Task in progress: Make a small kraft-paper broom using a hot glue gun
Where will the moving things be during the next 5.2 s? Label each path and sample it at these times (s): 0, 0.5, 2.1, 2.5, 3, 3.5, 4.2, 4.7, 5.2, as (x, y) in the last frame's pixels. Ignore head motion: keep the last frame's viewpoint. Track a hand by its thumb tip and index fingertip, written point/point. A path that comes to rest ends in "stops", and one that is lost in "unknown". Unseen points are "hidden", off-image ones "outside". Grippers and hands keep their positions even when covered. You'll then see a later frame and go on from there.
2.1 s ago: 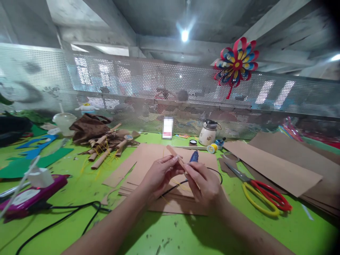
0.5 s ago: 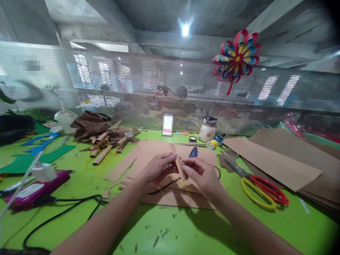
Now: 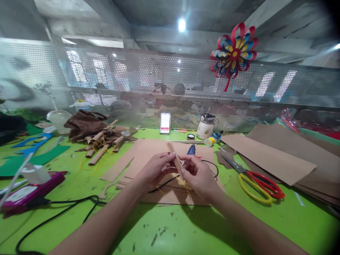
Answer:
folded kraft-paper broom with yellow string: (176, 161) (175, 161) (165, 164) (162, 160) (165, 164) (166, 165) stops
blue hot glue gun: (191, 151) (191, 151) (198, 152) (203, 152) (201, 163) (199, 164) stops
left hand: (177, 155)/(181, 160) (178, 157)/(180, 160) (169, 158)/(170, 159) (164, 155)/(167, 156) (170, 159)/(171, 163) (171, 161)/(172, 164) (172, 161)/(172, 165) (172, 162)/(170, 165) (173, 162)/(168, 167)
right hand: (181, 170)/(179, 161) (180, 169)/(179, 161) (200, 158)/(197, 153) (206, 154)/(199, 161) (206, 167)/(201, 178) (205, 168)/(201, 180) (204, 168)/(201, 180) (205, 167)/(202, 180) (202, 168)/(202, 181)

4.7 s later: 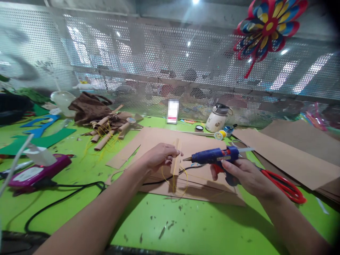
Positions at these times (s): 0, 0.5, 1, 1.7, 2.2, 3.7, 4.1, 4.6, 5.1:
right hand: (222, 163)/(216, 176) (217, 164)/(215, 178) (216, 164)/(216, 179) (215, 165)/(218, 180) (216, 163)/(218, 178) (213, 162)/(210, 174) (214, 161)/(210, 172) (214, 163)/(209, 173) (214, 165)/(210, 176)

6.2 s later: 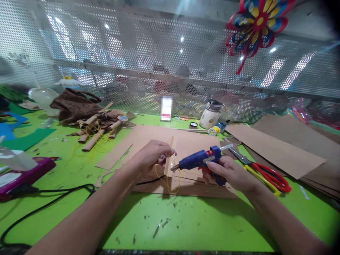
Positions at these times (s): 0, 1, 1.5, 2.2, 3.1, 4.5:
right hand: (206, 165)/(206, 177) (208, 163)/(206, 174) (208, 167)/(206, 178) (207, 167)/(207, 179) (214, 170)/(211, 181) (210, 168)/(206, 177)

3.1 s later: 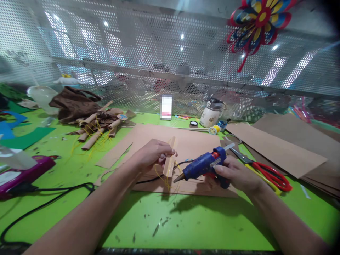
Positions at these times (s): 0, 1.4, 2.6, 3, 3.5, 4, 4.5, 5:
blue hot glue gun: (208, 164) (205, 162) (205, 158) (205, 158) (207, 155) (210, 151) (210, 152) (211, 143)
right hand: (214, 169)/(211, 180) (210, 167)/(206, 176) (210, 162)/(204, 170) (212, 162)/(205, 171) (211, 159)/(206, 167) (214, 154)/(207, 162) (214, 156)/(206, 165) (211, 145)/(205, 153)

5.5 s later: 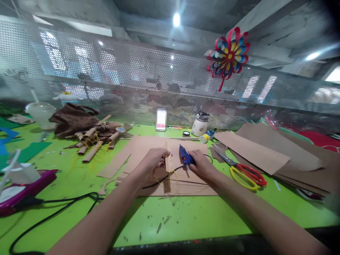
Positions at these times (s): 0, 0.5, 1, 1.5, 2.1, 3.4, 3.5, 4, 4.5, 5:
folded kraft-paper broom with yellow string: (168, 157) (170, 157) (171, 155) (171, 155) (175, 153) stops
blue hot glue gun: (185, 157) (188, 150) stops
left hand: (171, 154)/(171, 156) (172, 153)/(171, 155) (173, 151)/(171, 152) (171, 148)/(169, 150) (181, 155)/(177, 148) (178, 154)/(176, 150) (178, 154)/(176, 150) (182, 156)/(180, 156) (182, 155)/(180, 157) (178, 152)/(181, 150)
right hand: (191, 163)/(186, 155) (166, 173)/(170, 155) (172, 163)/(177, 150) (176, 161)/(176, 152) (179, 158)/(180, 152) (178, 163)/(179, 156) (178, 163)/(179, 156) (179, 161)/(180, 155) (180, 162)/(180, 153) (181, 164)/(182, 152)

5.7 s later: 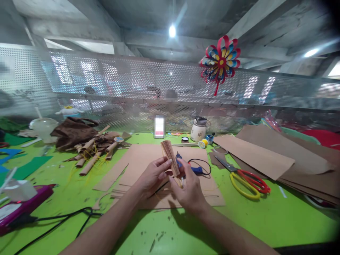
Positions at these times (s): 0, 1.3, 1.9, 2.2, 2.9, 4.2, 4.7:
folded kraft-paper broom with yellow string: (172, 159) (172, 161) (179, 169) (180, 171) (183, 173) (167, 157) (165, 157)
left hand: (173, 161)/(178, 160) (174, 165)/(176, 166) (179, 171)/(183, 176) (180, 173)/(183, 178) (182, 173)/(187, 178) (167, 160)/(170, 161) (166, 158)/(167, 160)
right hand: (173, 179)/(177, 159) (178, 174)/(180, 160) (185, 154)/(183, 144) (186, 155)/(183, 151) (188, 158)/(188, 156) (188, 164)/(187, 167) (193, 173)/(188, 169)

